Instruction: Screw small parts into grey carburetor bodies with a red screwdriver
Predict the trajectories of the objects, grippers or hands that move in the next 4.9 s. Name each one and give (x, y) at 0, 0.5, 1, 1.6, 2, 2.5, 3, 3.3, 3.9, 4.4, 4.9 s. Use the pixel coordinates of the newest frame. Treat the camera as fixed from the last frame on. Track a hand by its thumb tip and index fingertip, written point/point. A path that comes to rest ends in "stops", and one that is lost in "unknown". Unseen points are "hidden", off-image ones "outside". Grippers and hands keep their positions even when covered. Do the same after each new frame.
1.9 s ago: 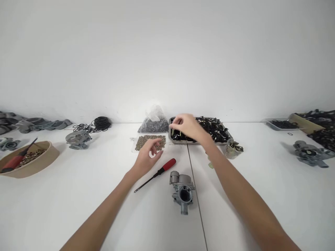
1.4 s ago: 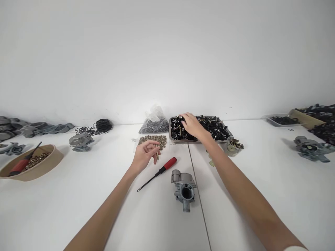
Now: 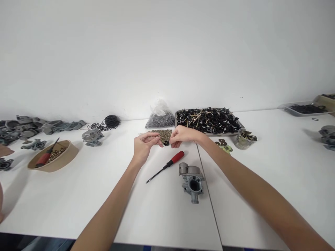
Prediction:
thin brass shaft: (161, 141) (165, 141) (167, 144) (169, 180) (176, 182) (176, 181) (192, 187) (191, 187) (194, 189) stops
small black plastic lever: (166, 143) (169, 141) (165, 137) (161, 171) (168, 172) (165, 173) (181, 185) (179, 185) (181, 187) stops
left hand: (160, 137)/(159, 135) (166, 142)/(168, 139) (166, 142)/(167, 134) (164, 174)/(162, 172) (174, 176)/(170, 175) (169, 175)/(165, 174) (180, 187)/(186, 194) (178, 186)/(178, 182) (179, 190)/(179, 190) (171, 151)/(169, 153) (176, 160)/(180, 153)
right hand: (170, 144)/(170, 145) (168, 139)/(170, 140) (175, 138)/(173, 143) (180, 159)/(178, 166) (180, 156)/(179, 166) (180, 155)/(181, 165) (180, 155)/(179, 166) (180, 155)/(179, 167) (178, 159)/(178, 167) (179, 159)/(177, 168) (181, 157)/(181, 166)

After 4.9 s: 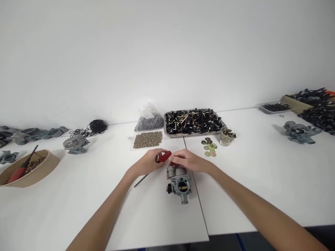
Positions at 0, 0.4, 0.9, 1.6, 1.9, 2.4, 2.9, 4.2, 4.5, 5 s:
red-handled screwdriver: (161, 159) (129, 137) (131, 136) (136, 137) (133, 136) (135, 137) (135, 137) (156, 143) stops
round brass disc: hidden hidden (208, 155) (199, 155) (190, 155) (180, 185) (180, 186) (183, 186) stops
left hand: (165, 162)/(169, 154) (130, 131)/(129, 132) (131, 132)/(129, 134) (136, 133)/(134, 134) (133, 132)/(131, 133) (133, 132)/(131, 134) (133, 132)/(130, 134) (152, 139)/(153, 139) stops
right hand: (170, 158)/(170, 167) (212, 134)/(213, 137) (210, 156)/(210, 154) (200, 155)/(204, 155) (191, 155)/(195, 154) (182, 182)/(182, 181) (180, 183)/(177, 179) (186, 154)/(184, 151) (187, 153)/(185, 150) (188, 150)/(186, 147)

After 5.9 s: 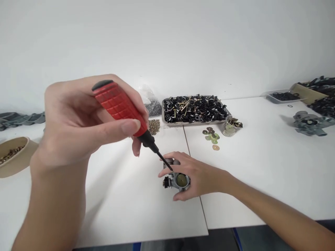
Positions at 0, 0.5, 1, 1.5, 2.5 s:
red-handled screwdriver: (133, 124) (166, 141) (173, 144) (179, 146) (185, 160)
left hand: (147, 126)/(150, 111) (179, 147)/(179, 136) (182, 151)/(187, 140) (189, 157)/(196, 135) (205, 156)/(199, 95)
right hand: (177, 202)/(160, 178) (176, 199)/(165, 185) (176, 199)/(166, 186) (175, 200)/(166, 185) (198, 128)/(176, 141)

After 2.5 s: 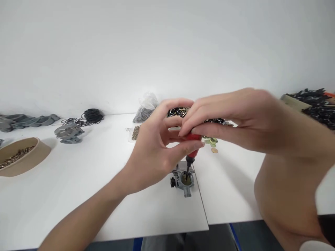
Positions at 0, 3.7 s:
left hand: (206, 147)/(201, 106) (213, 157)/(218, 139)
right hand: (201, 127)/(185, 136) (184, 194)/(184, 172)

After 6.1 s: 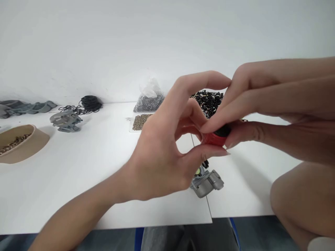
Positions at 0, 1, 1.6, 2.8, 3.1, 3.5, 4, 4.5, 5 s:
red-handled screwdriver: (214, 138) (232, 153) (228, 150) (228, 143) (183, 115) (178, 119) hidden hidden hidden
grey carburetor body: (206, 182) (206, 182) (206, 182) (206, 182) (206, 182) (195, 190) (275, 160) (315, 130) (319, 118)
small black plastic lever: (206, 164) (206, 164) (206, 164) (206, 164) (206, 164) (251, 151) (280, 143) hidden hidden
left hand: (223, 152)/(242, 89) (254, 173)/(240, 106) (236, 173)/(248, 97) (239, 155)/(264, 114) (203, 118)/(204, 49) unknown

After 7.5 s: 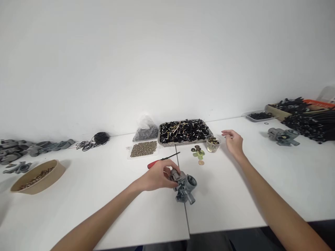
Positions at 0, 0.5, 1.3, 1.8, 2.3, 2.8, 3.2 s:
grey carburetor body: (183, 186) (171, 185) stops
thin brass shaft: hidden hidden hidden (155, 137) (148, 147) (150, 153) (150, 152)
left hand: (179, 188)/(180, 176) (159, 184)/(169, 166) (166, 186)/(169, 173) (150, 150)/(149, 143) (145, 149)/(145, 149) (147, 151)/(148, 150) (146, 151)/(144, 151)
right hand: (228, 136)/(222, 133) (226, 133)/(221, 129) (179, 135)/(175, 137) (157, 135)/(157, 134) (150, 149)/(148, 144) (181, 132)/(180, 131) (168, 141)/(167, 139)

